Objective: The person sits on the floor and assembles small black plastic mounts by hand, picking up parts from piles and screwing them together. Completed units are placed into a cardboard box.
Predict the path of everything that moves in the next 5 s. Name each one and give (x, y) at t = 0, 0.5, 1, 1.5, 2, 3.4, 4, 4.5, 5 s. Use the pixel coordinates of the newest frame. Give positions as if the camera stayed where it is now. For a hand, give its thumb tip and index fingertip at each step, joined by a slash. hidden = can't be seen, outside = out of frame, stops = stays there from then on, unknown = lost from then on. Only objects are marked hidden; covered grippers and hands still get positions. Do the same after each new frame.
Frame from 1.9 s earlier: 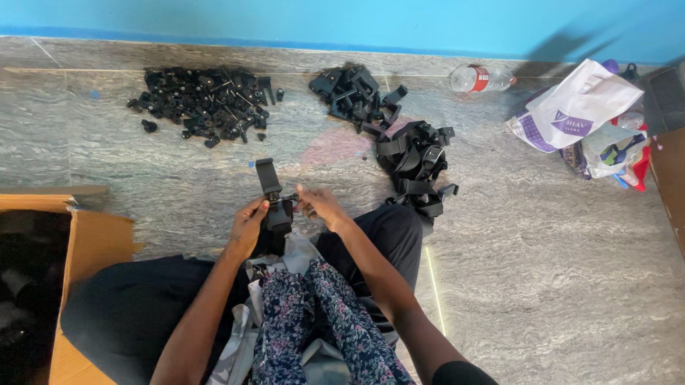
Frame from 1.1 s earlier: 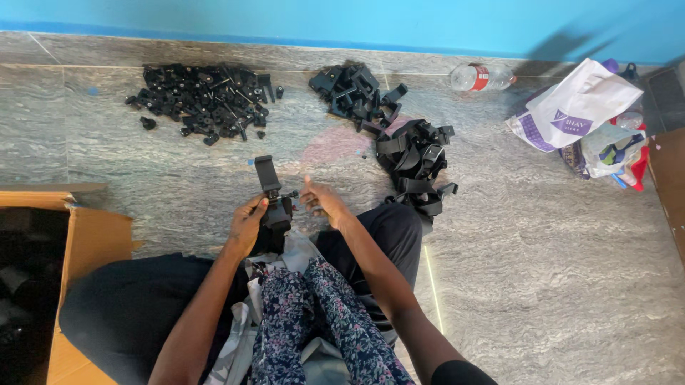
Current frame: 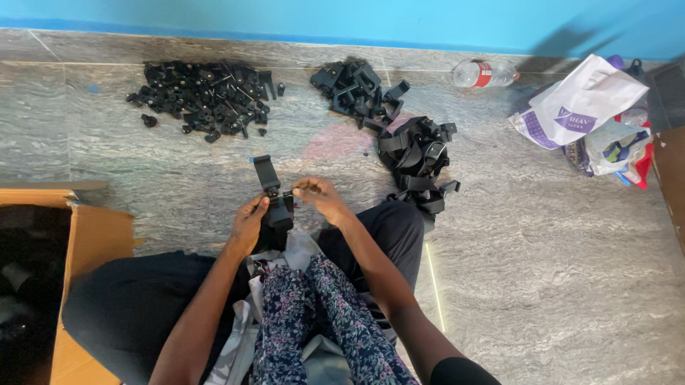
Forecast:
black phone clamp: (267, 172) (268, 173) (266, 175) (260, 174) (257, 172) (265, 173) (266, 174) (263, 187) (268, 194)
black thumb screw: (288, 194) (290, 193) (290, 193) (287, 193) (283, 190) (290, 193) (291, 197) (306, 178) hidden
right hand: (297, 187)/(297, 188) (298, 188)/(299, 186) (296, 191)/(295, 189) (300, 187)/(298, 187) (302, 186)/(300, 182) (292, 194)/(291, 190) (298, 190)/(297, 188) (309, 187)/(313, 180) (298, 159)/(296, 153)

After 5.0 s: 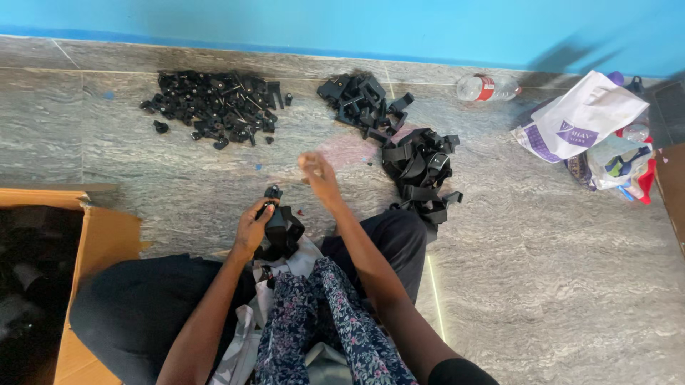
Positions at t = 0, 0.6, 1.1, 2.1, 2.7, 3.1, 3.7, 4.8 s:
black head strap mount: (280, 232) (222, 229) hidden hidden hidden hidden hidden hidden
black phone clamp: (272, 199) (258, 217) (249, 220) (256, 215) (263, 217) stops
small black mount adapter: (274, 190) (258, 203) (247, 202) (262, 196) (273, 207) (270, 204) stops
left hand: (273, 206)/(277, 202) (204, 224)/(203, 213) (29, 263)/(4, 251) (241, 198)/(262, 223) (261, 209)/(259, 226) stops
right hand: (302, 164)/(300, 159) (266, 225)/(263, 197) (254, 219)/(249, 196) (267, 199)/(261, 191) (289, 174)/(268, 182) (287, 174)/(270, 197) (304, 162)/(280, 169) (306, 168)/(287, 181)

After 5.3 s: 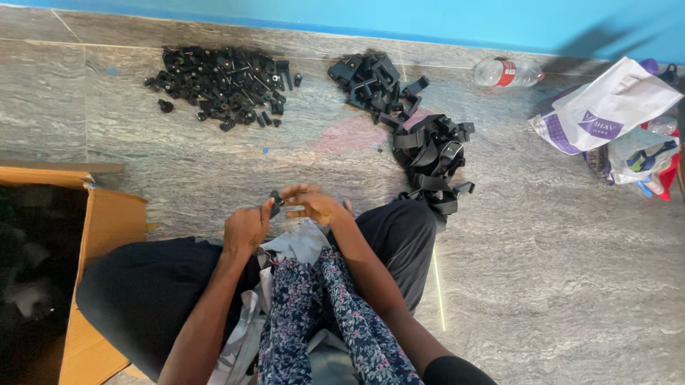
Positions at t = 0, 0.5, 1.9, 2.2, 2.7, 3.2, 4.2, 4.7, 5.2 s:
black phone clamp: (272, 209) (270, 214) hidden (414, 93) (414, 93) (414, 93) hidden hidden hidden
black head strap mount with phone clamp: (438, 187) (438, 187) (438, 187) (438, 187) (441, 211) (474, 154) (277, 227) (291, 226) (297, 229)
left hand: (271, 201)/(262, 219) (266, 196)/(268, 223) (372, 201)/(375, 193) (432, 221)/(438, 219) (429, 222)/(436, 220) (421, 201)/(403, 163) (271, 214)/(276, 211) (283, 219)/(281, 212) (295, 231)/(286, 214)
right hand: (288, 197)/(285, 194) (290, 195)/(286, 183) (391, 95)/(378, 94) (442, 151)/(436, 147) (472, 214)/(477, 207) (497, 146)/(509, 137) (292, 215)/(287, 210) (297, 201)/(300, 210) (310, 198)/(314, 220)

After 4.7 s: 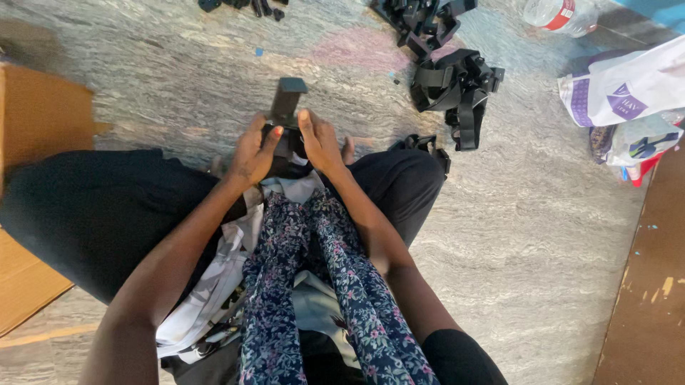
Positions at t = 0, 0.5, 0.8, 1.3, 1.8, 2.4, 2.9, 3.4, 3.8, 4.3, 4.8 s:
black head strap mount with phone clamp: (287, 139) (291, 144) (284, 142) (278, 143) (271, 135) (273, 137) (278, 138) (274, 138) stops
left hand: (280, 129)/(278, 120) (293, 146)/(284, 123) (275, 129)/(274, 117) (271, 124)/(281, 131) (261, 115)/(264, 115) (264, 117)/(265, 114) (268, 117)/(268, 115) (266, 117)/(266, 113) (265, 115)/(265, 112) stops
right hand: (299, 110)/(300, 123) (313, 111)/(312, 138) (311, 122)/(301, 140) (299, 133)/(292, 127) (303, 119)/(293, 134) (299, 122)/(297, 128) (302, 123)/(303, 125) (309, 124)/(312, 117) (317, 119)/(317, 111) (311, 116)/(301, 128) (305, 117)/(305, 117)

